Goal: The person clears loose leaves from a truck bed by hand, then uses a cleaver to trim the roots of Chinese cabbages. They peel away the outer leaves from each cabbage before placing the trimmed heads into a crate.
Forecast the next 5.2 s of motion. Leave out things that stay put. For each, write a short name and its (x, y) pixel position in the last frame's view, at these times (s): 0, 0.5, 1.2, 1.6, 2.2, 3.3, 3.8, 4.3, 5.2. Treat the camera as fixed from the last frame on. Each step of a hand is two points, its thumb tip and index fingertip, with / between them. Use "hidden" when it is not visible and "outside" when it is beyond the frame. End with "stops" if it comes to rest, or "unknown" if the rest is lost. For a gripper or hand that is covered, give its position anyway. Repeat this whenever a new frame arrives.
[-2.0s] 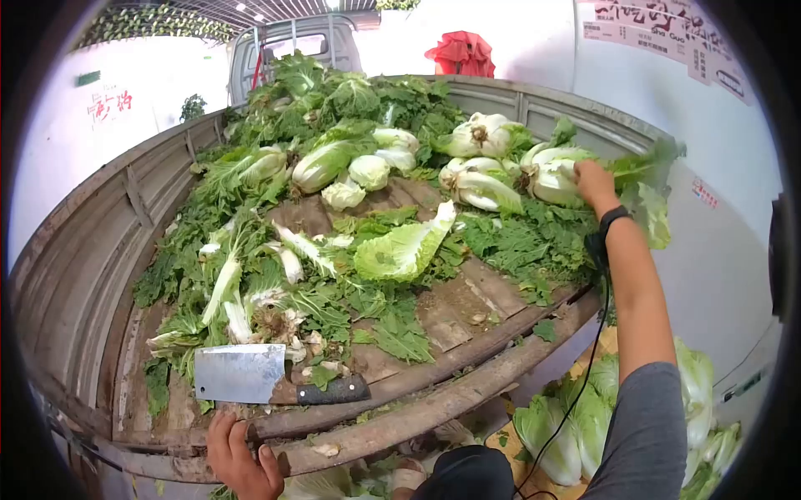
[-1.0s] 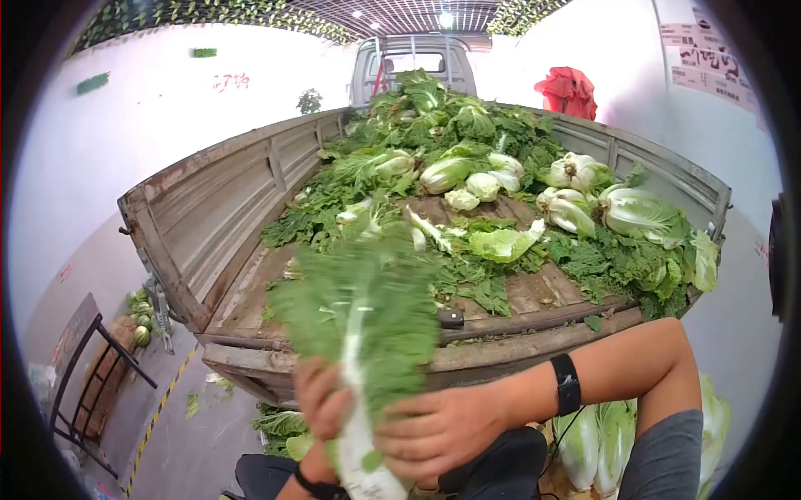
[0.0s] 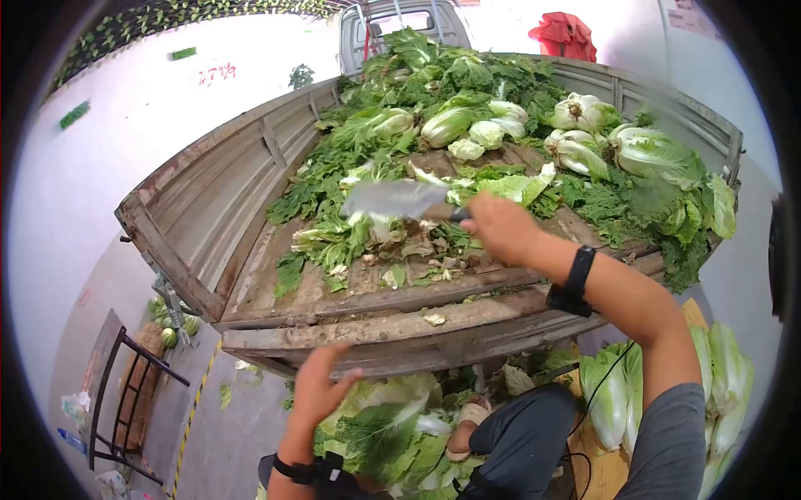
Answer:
steel cleaver with dark handle: (411, 203) (577, 198) hidden hidden (576, 201) stops
broad pale green cabbage leaf: (516, 187) (528, 184) (484, 154) (324, 382) (351, 403) (351, 403) (351, 403) (351, 403) hidden
bunch of long white-stemmed leaves: (365, 201) (365, 201) (365, 201) (365, 201) (365, 201) (351, 206) (325, 231) (255, 364) (341, 444)
left hand: (358, 371)/(342, 344) (221, 321)/(197, 307) (257, 309)/(244, 296) (260, 311)/(252, 298) (260, 315)/(250, 300) (259, 316)/(247, 302) stops
right hand: (463, 226)/(476, 216) (593, 220)/(601, 219) (463, 174)/(475, 172) (347, 399)/(316, 393) (358, 416)/(355, 400) (358, 227)/(381, 203) (350, 257)/(367, 243) (320, 373)/(317, 349) (351, 432)/(355, 424)

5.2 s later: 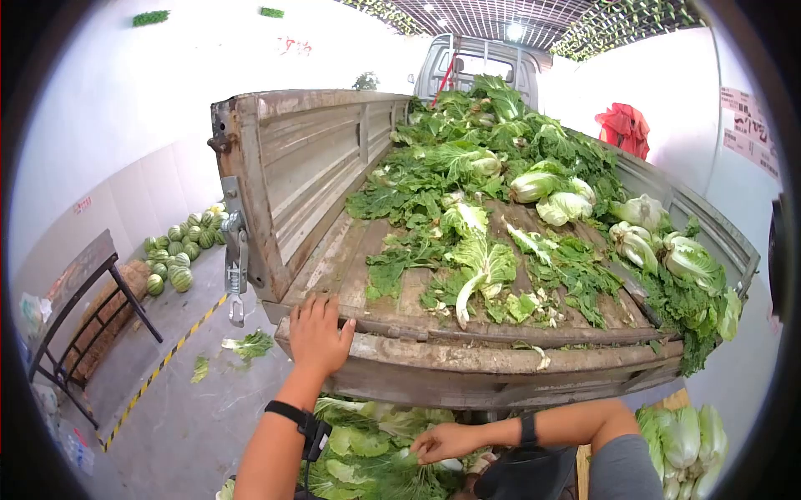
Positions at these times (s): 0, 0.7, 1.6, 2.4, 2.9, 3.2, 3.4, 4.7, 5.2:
bunch of ragged light green leaves: (482, 272) (482, 272) (459, 291) (411, 377) (380, 447) (411, 446) stops
torn green leaf with narrow white stalk: (536, 247) (536, 247) (536, 247) (536, 247) (536, 247) (536, 247) (536, 247) (543, 243) (536, 280)
right hand: (421, 461)/(417, 453) (516, 244)/(533, 245) (474, 295)/(474, 268) (443, 438)/(430, 430) (416, 466)/(396, 454) (516, 370)/(508, 333) (535, 362)/(529, 346) (543, 255)/(552, 242) (535, 294)/(543, 284)

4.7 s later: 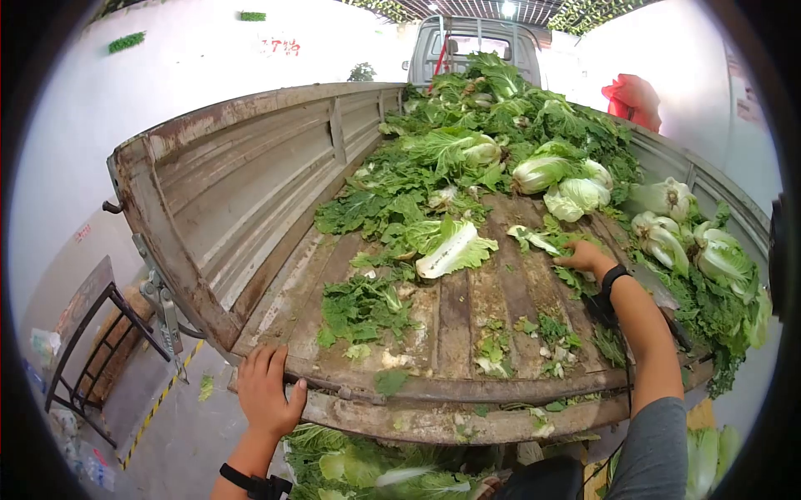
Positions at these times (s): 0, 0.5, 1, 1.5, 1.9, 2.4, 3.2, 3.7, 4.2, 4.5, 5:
torn green leaf with narrow white stalk: (553, 245) (542, 303) (449, 390) outside hidden hidden hidden hidden hidden hidden hidden
handful of white and green leaves: (451, 250) (451, 250) (451, 250) (451, 250) (438, 249) (423, 247) (395, 335) (384, 426) (371, 470) (354, 476) outside
right hand: (553, 263)/(565, 245) (538, 329)/(551, 309) (465, 442)/(467, 413) outside/(372, 495) (347, 333)/(362, 241) (394, 271)/(412, 236) (439, 375)/(424, 345) (422, 488)/(392, 472) outside outside/(398, 478) (497, 475)/(495, 464)

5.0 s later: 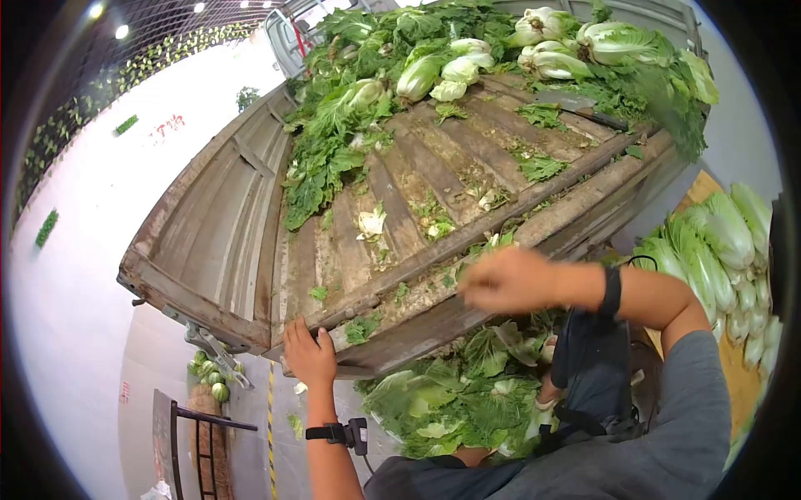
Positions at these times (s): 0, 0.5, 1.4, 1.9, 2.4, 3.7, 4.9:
small green leaf scraps: (539, 165) (535, 175) (455, 209) (419, 231) (416, 261) hidden hidden
right hand: (472, 299)/(468, 292) (530, 187)/(528, 174) (449, 214)/(449, 203) (412, 240)/(416, 222) (414, 267)/(412, 255) (470, 304)/(472, 259) (592, 124)/(604, 121)

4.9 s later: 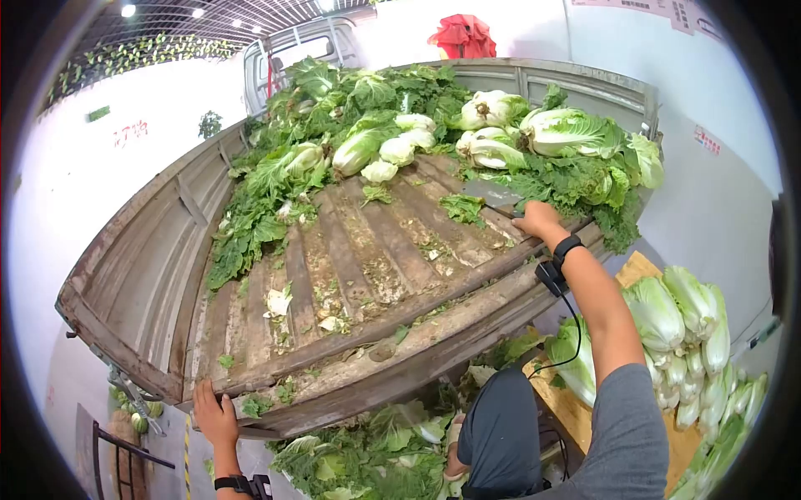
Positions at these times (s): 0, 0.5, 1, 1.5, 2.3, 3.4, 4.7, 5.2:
steel cleaver with dark handle: (501, 200) (406, 255) (333, 295) (335, 304) stops
left hand: (225, 400)/(206, 382) (236, 392)/(218, 377) (308, 356)/(280, 337) (307, 367)/(286, 356) (332, 354)/(308, 344) (324, 368)/(302, 349) stops
right hand: (512, 222)/(527, 218) (427, 278)/(437, 270) (382, 325)/(384, 302) (489, 184)/(496, 160) (527, 142)/(519, 128) (536, 139)/(531, 125) (489, 211)/(486, 208) (496, 171)/(478, 139)

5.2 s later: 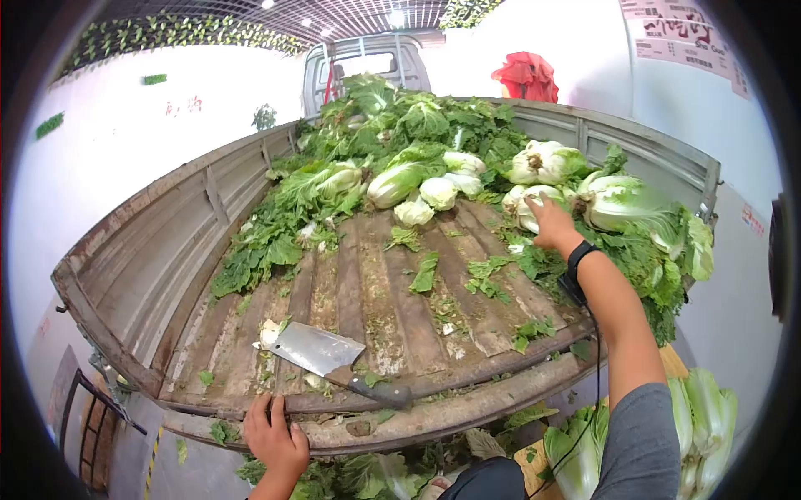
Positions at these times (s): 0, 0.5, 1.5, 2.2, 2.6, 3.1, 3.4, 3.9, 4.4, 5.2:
whole Chinese cabbage with brown root: (546, 164) (546, 164) (546, 164) (546, 164) (546, 164) (544, 162) (543, 173) (524, 146) (435, 160) (428, 190)
left hand: (294, 429)/(278, 400) (296, 418)/(280, 396) (296, 426)/(280, 400) (281, 463)/(275, 438) (284, 461)/(273, 428) (319, 427)/(255, 387) (314, 432)/(257, 392) (315, 429)/(255, 388) (316, 429)/(257, 388) (312, 423)/(257, 383)
right hand: (541, 240)/(528, 200) (538, 223)/(519, 193) (529, 320)/(532, 307) (508, 354)/(528, 348) (515, 298)/(524, 266) (527, 136)/(570, 148) (534, 146)/(557, 165) (522, 154)/(545, 146) (449, 166)/(444, 132) (440, 185)/(465, 179)

